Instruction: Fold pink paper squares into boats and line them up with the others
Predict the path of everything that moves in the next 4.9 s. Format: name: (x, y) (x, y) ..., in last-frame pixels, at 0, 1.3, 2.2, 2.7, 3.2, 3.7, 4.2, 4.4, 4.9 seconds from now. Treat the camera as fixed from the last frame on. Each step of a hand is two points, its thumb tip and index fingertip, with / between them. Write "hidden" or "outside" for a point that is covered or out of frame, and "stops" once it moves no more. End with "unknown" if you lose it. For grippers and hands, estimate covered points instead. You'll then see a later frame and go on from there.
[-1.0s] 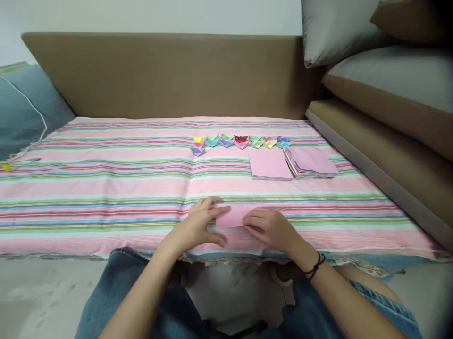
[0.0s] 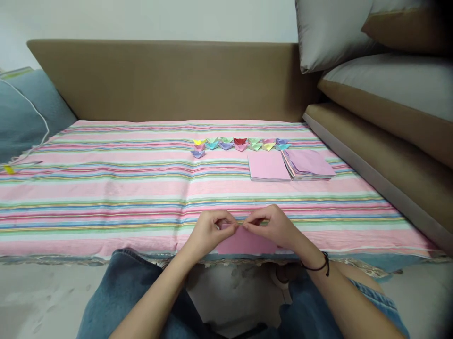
pink paper square: (243, 240) (239, 235) (239, 214) (235, 215) stops
left hand: (238, 225)/(238, 230) (238, 222)/(238, 225) (216, 208)/(218, 211) (228, 234)/(233, 217) (233, 253)/(237, 232) (210, 243)/(216, 235) (223, 238)/(225, 233) (237, 243)/(242, 234) (227, 230)/(231, 227)
right hand: (245, 225)/(244, 232) (242, 221)/(239, 229) (264, 208)/(259, 212) (250, 224)/(243, 224) (248, 244)/(239, 234) (267, 238)/(261, 236) (256, 232)/(250, 227) (254, 232)/(247, 233) (248, 245)/(245, 220)

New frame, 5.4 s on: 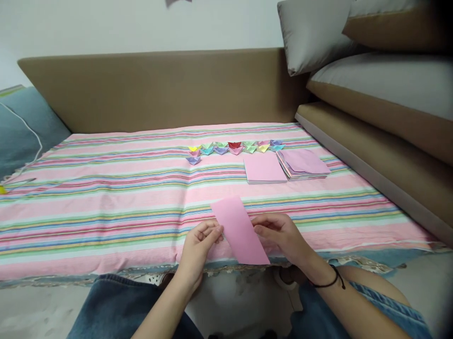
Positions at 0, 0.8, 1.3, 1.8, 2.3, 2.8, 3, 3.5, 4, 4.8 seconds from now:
pink paper square: (239, 232) (240, 232) (236, 228) (233, 222) (228, 230) (229, 228) (228, 227) (229, 227) (223, 222) (226, 228)
left hand: (223, 227)/(224, 229) (224, 230)/(225, 234) (220, 224)/(220, 228) (216, 234)/(219, 235) (237, 247)/(239, 243) (233, 255)/(239, 245) (230, 251)/(238, 242) (230, 247)/(238, 243) (219, 240)/(227, 234) (235, 246)/(244, 239)
right hand: (253, 229)/(249, 228) (251, 226)/(246, 226) (251, 230)/(243, 219) (254, 227)/(257, 200) (250, 241)/(243, 243) (241, 246)/(234, 241) (240, 239)/(234, 239) (236, 242)/(233, 245) (256, 227)/(249, 224) (243, 235)/(238, 237)

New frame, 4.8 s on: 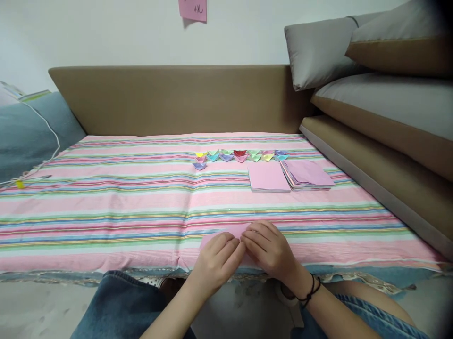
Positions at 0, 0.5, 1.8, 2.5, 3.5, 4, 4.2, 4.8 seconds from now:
pink paper square: (230, 234) (246, 214) (233, 226) (232, 225) (230, 226) (231, 226) (230, 226) (235, 226)
left hand: (238, 251)/(247, 245) (208, 230)/(214, 224) (236, 236)/(234, 228) (234, 239)/(237, 229) (244, 250)/(247, 232) (244, 247)/(248, 231) (244, 247)/(248, 231) (236, 240)/(242, 236)
right hand: (246, 241)/(241, 243) (260, 227)/(256, 230) (254, 231)/(258, 235) (253, 227)/(260, 234) (255, 227)/(260, 233) (256, 228)/(261, 234) (255, 228)/(261, 233) (258, 235)/(256, 228)

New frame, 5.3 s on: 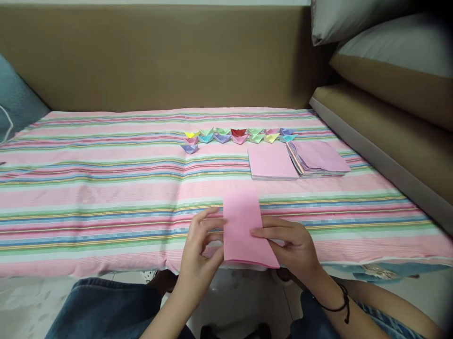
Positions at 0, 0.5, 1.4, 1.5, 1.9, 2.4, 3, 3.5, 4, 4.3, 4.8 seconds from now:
pink paper square: (246, 231) (240, 219) (238, 237) (238, 236) (241, 238) (245, 252) (245, 245) (246, 246) (250, 249) (250, 250) (249, 247)
left hand: (226, 242)/(229, 230) (234, 232)/(230, 238) (231, 229)/(232, 221) (231, 229)/(232, 221) (234, 230)/(232, 223) (236, 236)/(237, 223) (236, 232)/(233, 224) (236, 235)/(234, 223) (237, 239)/(237, 226) (237, 242)/(236, 229) (237, 237)/(230, 223)
right hand: (259, 237)/(251, 234) (252, 226)/(254, 231) (246, 230)/(252, 233) (246, 229)/(251, 230) (248, 226)/(256, 215) (248, 240)/(250, 218) (248, 231)/(259, 208) stops

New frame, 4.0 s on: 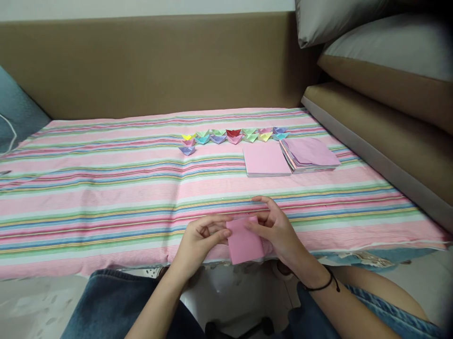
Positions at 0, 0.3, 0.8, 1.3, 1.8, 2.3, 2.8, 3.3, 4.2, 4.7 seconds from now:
pink paper square: (245, 240) (246, 241) (244, 238) (239, 234) (242, 236) (242, 230) (243, 224) stops
left hand: (233, 231)/(233, 220) (233, 234)/(232, 223) (233, 230)/(227, 218) (227, 225)/(216, 215) (229, 226)/(218, 216) (229, 223)/(216, 213) (236, 230)/(224, 217) (234, 229)/(219, 219) (232, 228)/(234, 219) (232, 230)/(235, 216)
right hand: (245, 223)/(253, 201) (245, 226)/(252, 201) (245, 225)/(253, 202) (249, 218)/(260, 201) (251, 214)/(262, 199) (243, 225)/(252, 201) (245, 221)/(257, 199) (245, 221)/(257, 198) (251, 216)/(262, 195) (255, 213)/(267, 195)

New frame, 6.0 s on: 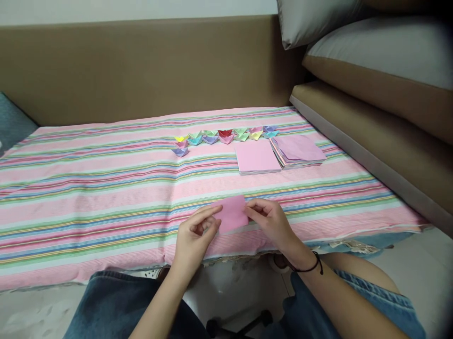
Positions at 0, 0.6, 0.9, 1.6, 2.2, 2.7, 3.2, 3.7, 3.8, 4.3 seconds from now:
pink paper square: (231, 214) (228, 214) (229, 214) (225, 212) (225, 211) (221, 210) (227, 213) (225, 205) (224, 208) (222, 211)
left hand: (222, 221)/(221, 207) (219, 222)/(220, 208) (219, 220)/(220, 207) (215, 219)/(215, 206) (217, 218)/(215, 205) (213, 217)/(211, 204) (219, 222)/(218, 207) (212, 217)/(202, 194) (212, 216)/(201, 194) (216, 222)/(206, 199)
right hand: (241, 209)/(244, 215) (239, 216)/(242, 221) (238, 215)/(241, 217) (236, 217)/(240, 231) (237, 215)/(243, 229) (237, 216)/(241, 229) (238, 207)/(247, 225) (240, 206)/(246, 222) (240, 206)/(246, 222) (234, 216)/(240, 233)

